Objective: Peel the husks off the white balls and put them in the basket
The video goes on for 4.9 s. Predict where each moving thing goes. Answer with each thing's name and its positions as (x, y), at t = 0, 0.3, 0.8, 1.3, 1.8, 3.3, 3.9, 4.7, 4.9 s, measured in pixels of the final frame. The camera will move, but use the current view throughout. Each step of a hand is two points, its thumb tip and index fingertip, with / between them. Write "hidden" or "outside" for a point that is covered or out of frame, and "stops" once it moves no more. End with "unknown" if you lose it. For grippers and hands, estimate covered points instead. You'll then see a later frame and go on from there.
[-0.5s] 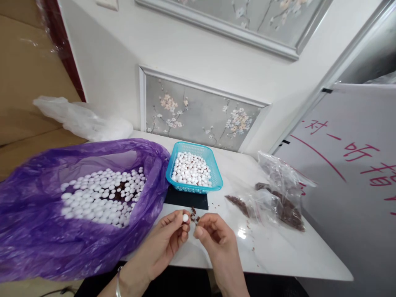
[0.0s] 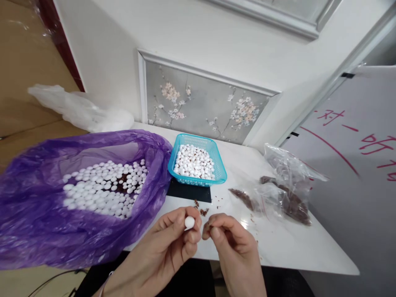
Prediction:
small white ball: (189, 222) (189, 224) (189, 230) (190, 229) (156, 224) (147, 228) (164, 228) (167, 229) (166, 232)
small metal blade: (209, 229) (207, 229) (201, 230) (201, 238) (188, 243) (175, 254) (169, 237) stops
left hand: (190, 217)/(196, 217) (189, 221)/(194, 210) (191, 238)/(188, 210) (191, 236)/(193, 224) (164, 233)/(165, 220) (148, 235)/(145, 211) (166, 235)/(166, 224) (163, 235)/(171, 232) (162, 235)/(172, 235)
right hand: (212, 226)/(210, 229) (212, 226)/(208, 226) (205, 227)/(202, 229) (208, 235)/(205, 239) (192, 241)/(192, 245) (180, 251)/(177, 256) (178, 239)/(173, 244) (179, 234)/(173, 242) (179, 232)/(173, 239)

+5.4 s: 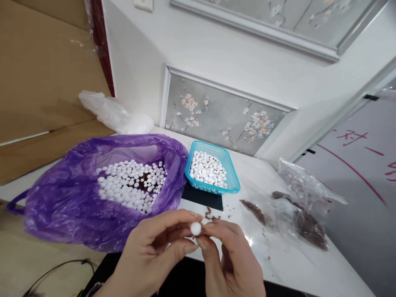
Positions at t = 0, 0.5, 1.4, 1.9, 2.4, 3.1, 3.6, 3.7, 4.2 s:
small white ball: (196, 229) (182, 206) (212, 188) (214, 188) (214, 186) (236, 205) (228, 206) (227, 207) (226, 214)
left hand: (195, 244)/(197, 223) (184, 207)/(187, 201) (212, 189)/(210, 183) (213, 192)/(212, 177) (214, 188)/(212, 181) (236, 207)/(240, 202) (229, 209)/(230, 195) (227, 210)/(228, 196) (222, 221)/(226, 209)
right hand: (204, 234)/(203, 232) (203, 241)/(193, 243) (235, 218)/(230, 218) (227, 224)/(222, 226) (225, 225)/(219, 228) (238, 212)/(240, 207) (233, 214)/(234, 208) (232, 214)/(233, 209) (232, 213)/(229, 215)

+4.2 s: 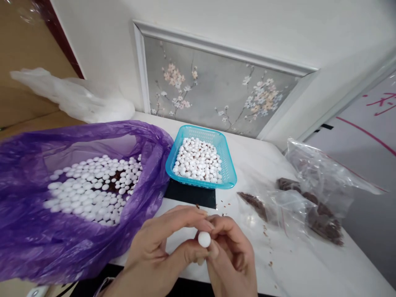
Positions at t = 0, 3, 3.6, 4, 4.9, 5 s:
small white ball: hidden hidden hidden (126, 249) (182, 244) (183, 247)
left hand: (200, 245)/(204, 231) outside (86, 171)/(92, 168) (121, 271)/(139, 234) (178, 255)/(185, 240) (179, 256)/(184, 243)

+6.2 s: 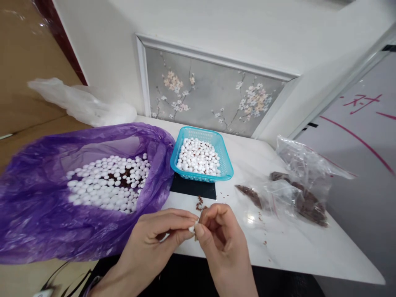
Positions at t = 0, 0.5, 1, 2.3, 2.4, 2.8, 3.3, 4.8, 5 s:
small white ball: (192, 229) (184, 217) (196, 177) (221, 164) (223, 165) (220, 163) hidden hidden hidden
small metal blade: (197, 224) (210, 213) (211, 204) (217, 198) (216, 198) (214, 200) (212, 207) (193, 224) (191, 224)
left hand: (193, 230)/(200, 228) (188, 222)/(189, 212) (201, 178)/(200, 172) (225, 168)/(222, 162) (228, 172)/(225, 163) (223, 167)/(226, 158) (137, 167)/(145, 161) (188, 223)/(194, 218) (186, 224)/(191, 218)
right hand: (197, 222)/(204, 224) (217, 213)/(213, 209) (217, 206)/(210, 203) (223, 202)/(217, 205) (223, 203)/(216, 204) (220, 203)/(214, 200) (219, 209)/(216, 208) (197, 226)/(193, 231) (195, 227)/(192, 232)

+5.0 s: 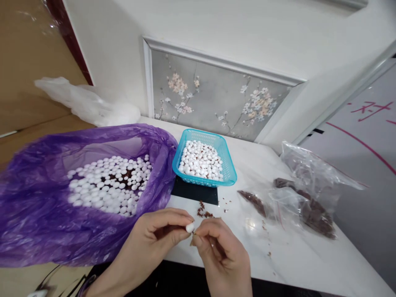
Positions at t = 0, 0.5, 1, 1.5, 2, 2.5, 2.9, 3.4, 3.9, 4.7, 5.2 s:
small white ball: (190, 227) (189, 232) (186, 228) (195, 200) hidden hidden hidden hidden hidden hidden hidden
small white ball: hidden hidden hidden hidden hidden hidden (179, 224) (190, 214) (190, 217) (187, 217) (187, 218)
small metal blade: (194, 233) (193, 230) (219, 218) (210, 225) (206, 228) (223, 213) (211, 216) (215, 213) (218, 210) (193, 222) (191, 221)
left hand: (188, 231)/(194, 226) (189, 236)/(196, 234) (189, 237)/(190, 225) (199, 201)/(200, 194) (173, 185)/(181, 170) (134, 196)/(142, 197) (177, 226)/(182, 217) (191, 211)/(194, 209) (192, 216)/(195, 214) (188, 212)/(192, 220) (187, 213)/(192, 221)
right hand: (197, 235)/(195, 241) (193, 230)/(199, 230) (221, 223)/(221, 216) (211, 228)/(211, 222) (206, 235)/(207, 230) (226, 220)/(224, 212) (219, 218)/(213, 221) (220, 213)/(217, 217) (225, 215)/(216, 209) (195, 223)/(193, 226) (192, 222)/(189, 231)

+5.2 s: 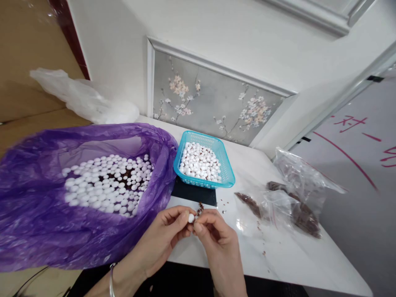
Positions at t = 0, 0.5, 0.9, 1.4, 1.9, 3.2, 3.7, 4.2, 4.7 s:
small metal blade: (195, 221) (198, 221) (200, 221) (202, 221) (215, 222) (214, 214) (220, 216) stops
left hand: (192, 213)/(196, 221) (196, 218)/(198, 225) (199, 223)/(200, 225) (192, 216)/(197, 215) (195, 229)/(199, 222) (206, 168)/(211, 163) (161, 164)/(169, 159) (130, 180)/(143, 176) (179, 199)/(182, 199)
right hand: (196, 222)/(194, 230) (195, 223)/(195, 230) (196, 224)/(202, 227) (206, 221)/(203, 229) (218, 224)/(214, 235) (219, 216)/(214, 217) (224, 217)/(222, 219) (222, 218)/(222, 215) (223, 218)/(219, 216)

